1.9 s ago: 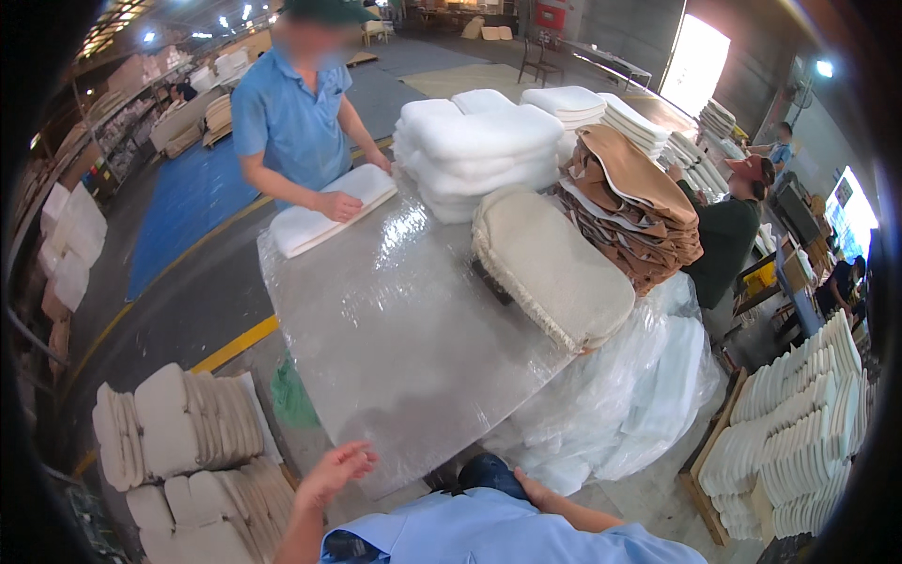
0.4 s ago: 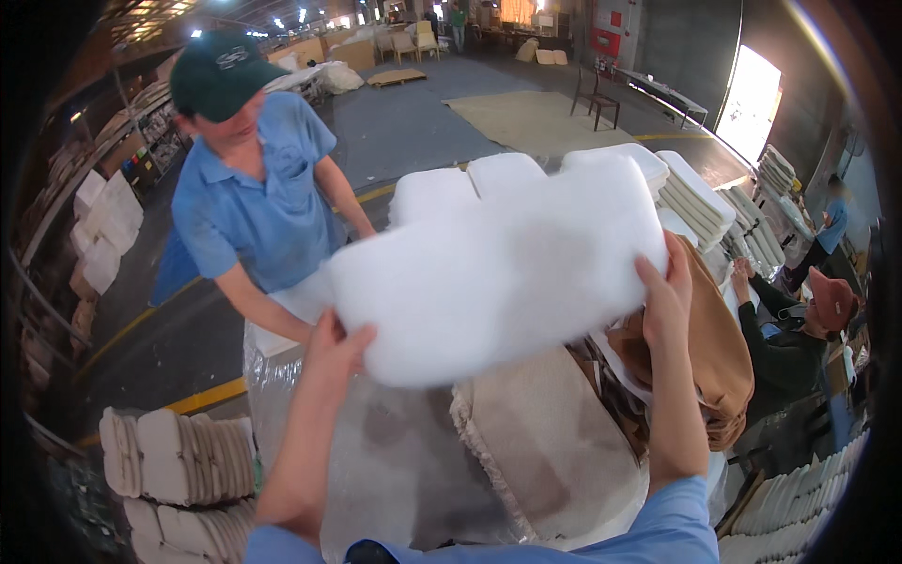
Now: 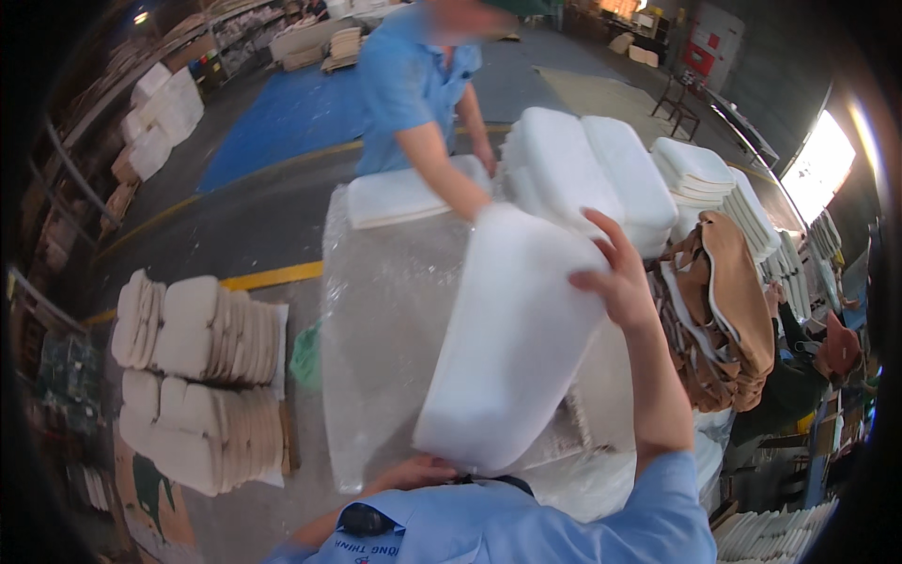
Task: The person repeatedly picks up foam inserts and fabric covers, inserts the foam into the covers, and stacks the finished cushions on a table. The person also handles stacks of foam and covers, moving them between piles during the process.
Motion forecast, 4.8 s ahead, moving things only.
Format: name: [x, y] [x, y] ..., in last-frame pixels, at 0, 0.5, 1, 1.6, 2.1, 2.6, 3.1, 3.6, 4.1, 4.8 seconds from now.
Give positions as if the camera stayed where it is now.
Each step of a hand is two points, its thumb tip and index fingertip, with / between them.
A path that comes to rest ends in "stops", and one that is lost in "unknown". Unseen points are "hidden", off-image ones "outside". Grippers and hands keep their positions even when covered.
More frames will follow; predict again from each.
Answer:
white foam insert: [510, 338] [385, 409] [406, 399] [412, 392] [427, 406] [431, 415] [452, 402] [455, 427] [437, 423] [444, 426]
left hand: [455, 471]/[460, 451] [376, 511]/[388, 493] [319, 370]/[319, 350] [322, 320]/[335, 331] [300, 352]/[325, 353] [477, 444]/[492, 409] [437, 417]/[447, 393] [444, 435]/[461, 419] [454, 457]/[472, 442] [458, 460]/[472, 446]
right hand: [579, 284]/[586, 215] [350, 355]/[340, 320] [410, 445]/[423, 417] [516, 413]/[489, 415] [552, 415]/[526, 406] [537, 417]/[506, 416] [528, 420]/[498, 401] [534, 430]/[503, 419] [482, 434]/[474, 416] [566, 380]/[532, 377]

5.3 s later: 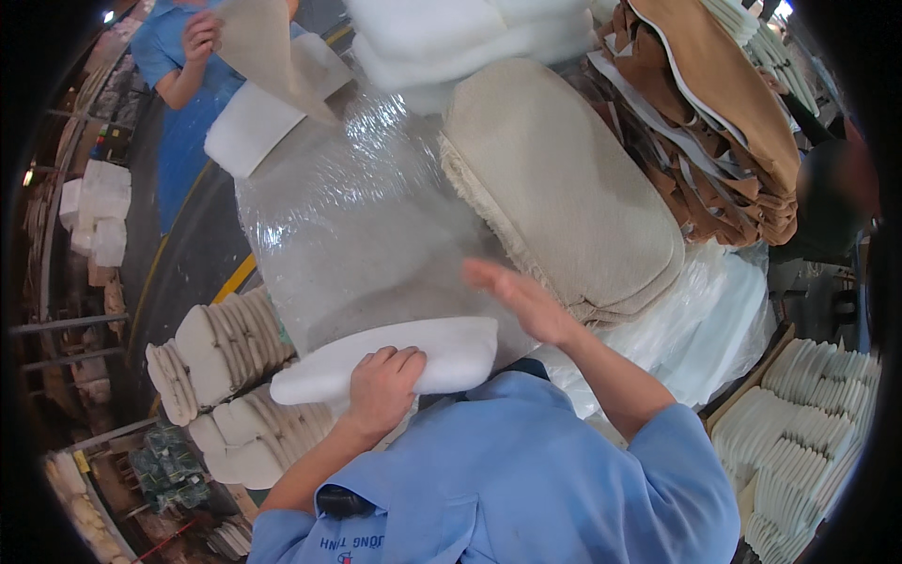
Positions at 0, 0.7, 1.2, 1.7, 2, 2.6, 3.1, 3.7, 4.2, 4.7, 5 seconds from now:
white foam insert: [388, 352] [377, 370] [385, 369] [386, 361] [386, 364] [411, 347] [386, 339] [394, 350] [393, 354] [378, 389] [380, 388]
beige fabric cover: [561, 186] [561, 186] [561, 186] [561, 186] [561, 186] [570, 183] [570, 159] [586, 178] [582, 168] [576, 183] [580, 195]
left hand: [412, 384]/[421, 357] [410, 403]/[391, 337] [276, 365]/[285, 345] [257, 354]/[278, 334] [397, 384]/[379, 337] [386, 366]/[381, 324] [371, 359]/[364, 336] [379, 368]/[380, 343] [380, 371]/[382, 350] [371, 407]/[375, 393] [378, 403]/[381, 391]
right hand: [497, 277]/[470, 265] [474, 383]/[456, 341] [488, 376]/[462, 350] [480, 365]/[457, 337] [471, 366]/[454, 326] [612, 297]/[612, 261] [670, 223]/[661, 208] [530, 222]/[540, 202] [583, 168]/[585, 174] [573, 201]/[575, 208] [559, 221]/[558, 228]

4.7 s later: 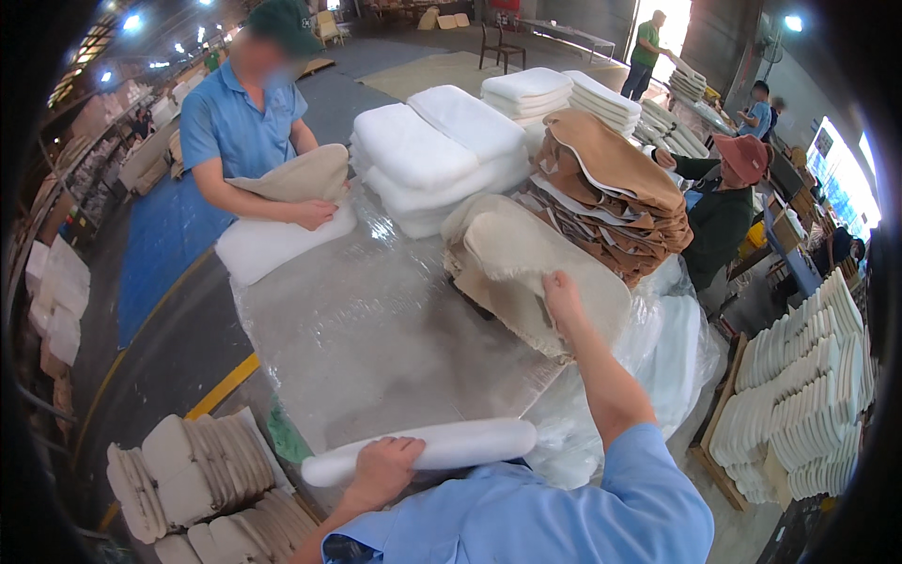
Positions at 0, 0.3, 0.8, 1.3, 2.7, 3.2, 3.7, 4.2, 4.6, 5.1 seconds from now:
white foam insert: [420, 447] [423, 446] [421, 433] [423, 438] [417, 448] [427, 452] [421, 445] [418, 456] [420, 454] [448, 443]
beige fabric cover: [538, 271] [543, 279] [541, 277] [531, 286] [240, 381] [307, 436] [303, 429] [271, 443] [287, 354] [450, 387]
left hand: [414, 467]/[419, 450] [419, 463]/[422, 449] [413, 459]/[418, 434] [427, 471]/[423, 435] [235, 395]/[234, 379] [300, 463]/[304, 458] [293, 452]/[303, 443] [238, 434]/[250, 422] [252, 349]/[277, 330] [439, 424]/[445, 395]
right hand: [542, 276]/[543, 283] [534, 295]/[534, 302] [531, 296]/[532, 306] [532, 285]/[532, 295] [517, 473]/[499, 438] [518, 453]/[524, 409] [506, 432]/[500, 409] [503, 446]/[497, 419] [514, 447]/[502, 406] [492, 376]/[481, 352]

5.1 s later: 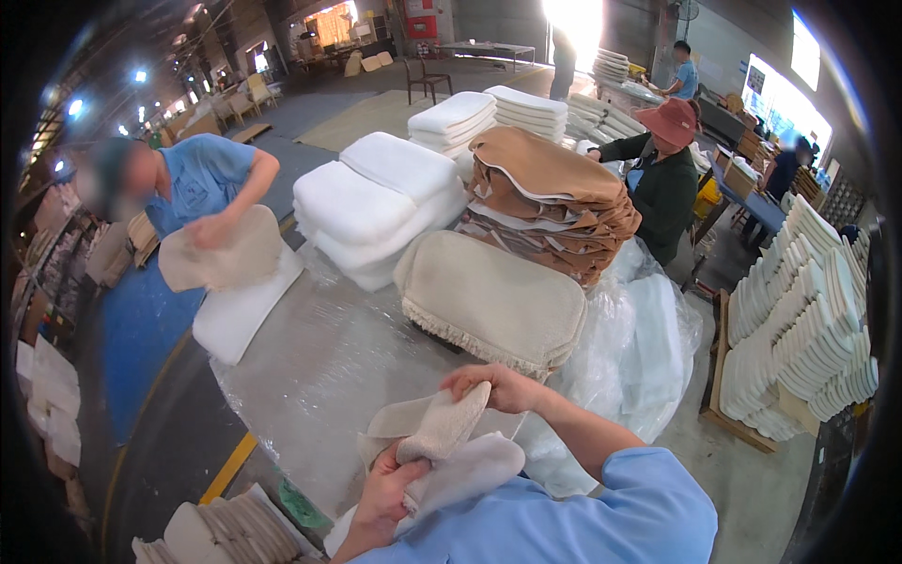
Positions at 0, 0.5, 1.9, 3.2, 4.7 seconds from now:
white foam insert: [451, 479] [451, 479] [451, 479] [451, 479] [349, 529]
beige fabric cover: [430, 427] [410, 450] [414, 331] [460, 449] [444, 466]
left hand: [424, 465]/[423, 437] [364, 469]/[383, 442] [306, 379]/[345, 348] [377, 475]/[395, 461] [377, 478]/[395, 461]
right hand: [464, 408]/[447, 388] [437, 405]/[429, 398] [499, 281]/[486, 271] [354, 444]/[350, 441] [410, 478]/[403, 477]

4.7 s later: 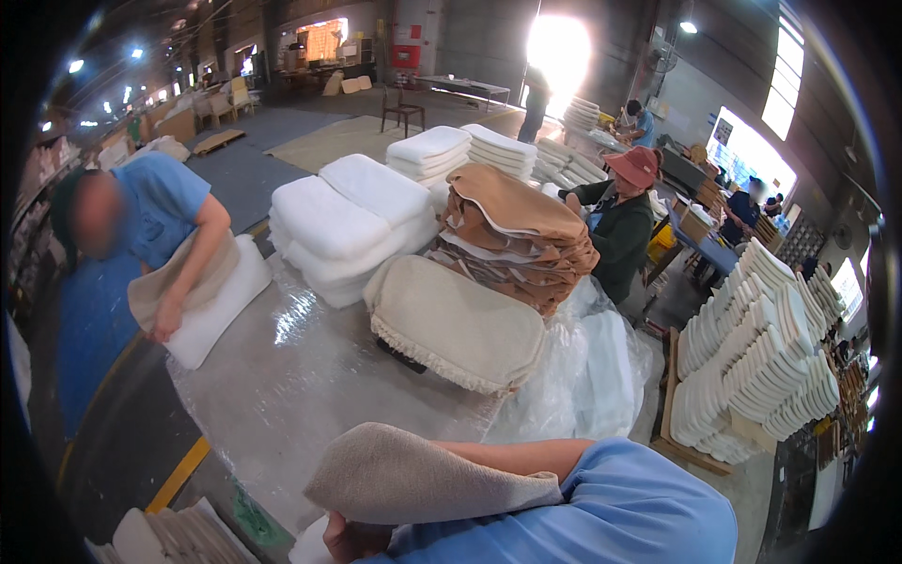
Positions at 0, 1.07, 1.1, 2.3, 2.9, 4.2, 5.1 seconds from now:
white foam insert: [310, 544] [290, 557] [291, 553] [407, 507] [398, 497] [424, 482] [425, 494]
beige fabric cover: [416, 477] [359, 517] [359, 516] [353, 512] [324, 492] [362, 547] outside
left hand: [349, 487]/[366, 472] [313, 563]/[315, 552] outside/[316, 554] [326, 549]/[311, 531] [318, 538]/[304, 524] [318, 529]/[317, 513] [394, 541]/[414, 530]
right hand: [383, 487]/[374, 487] [304, 534]/[302, 539] [305, 534]/[303, 539] [378, 481]/[355, 468] [358, 472]/[352, 461] [483, 545]/[463, 542] outside

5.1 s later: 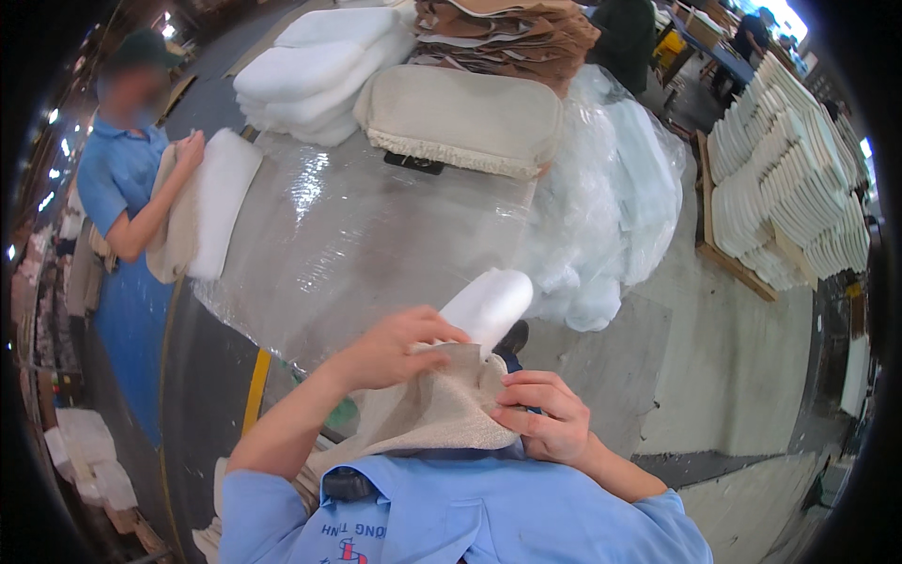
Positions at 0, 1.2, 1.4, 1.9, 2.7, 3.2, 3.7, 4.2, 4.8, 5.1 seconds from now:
beige fabric cover: [430, 409] [444, 417] [435, 426] [432, 410] [427, 398] [430, 385] [437, 347] [452, 327] [462, 328] [465, 331]
left hand: [444, 361]/[464, 340] [472, 367]/[481, 349] [476, 373]/[497, 358] [494, 366]/[498, 357] [498, 363]/[476, 353] [481, 373]/[465, 355] [498, 319]/[490, 302] [510, 288]/[498, 294] [522, 281]/[522, 296] [525, 284]/[520, 295]
right hand: [509, 418]/[498, 413] [517, 392]/[512, 357] [494, 386]/[477, 344] [487, 386]/[481, 384] [483, 378]/[477, 371] [492, 371]/[493, 369] [498, 321]/[496, 316] [518, 289]/[511, 298] [527, 296]/[515, 299] [527, 298]/[517, 302]

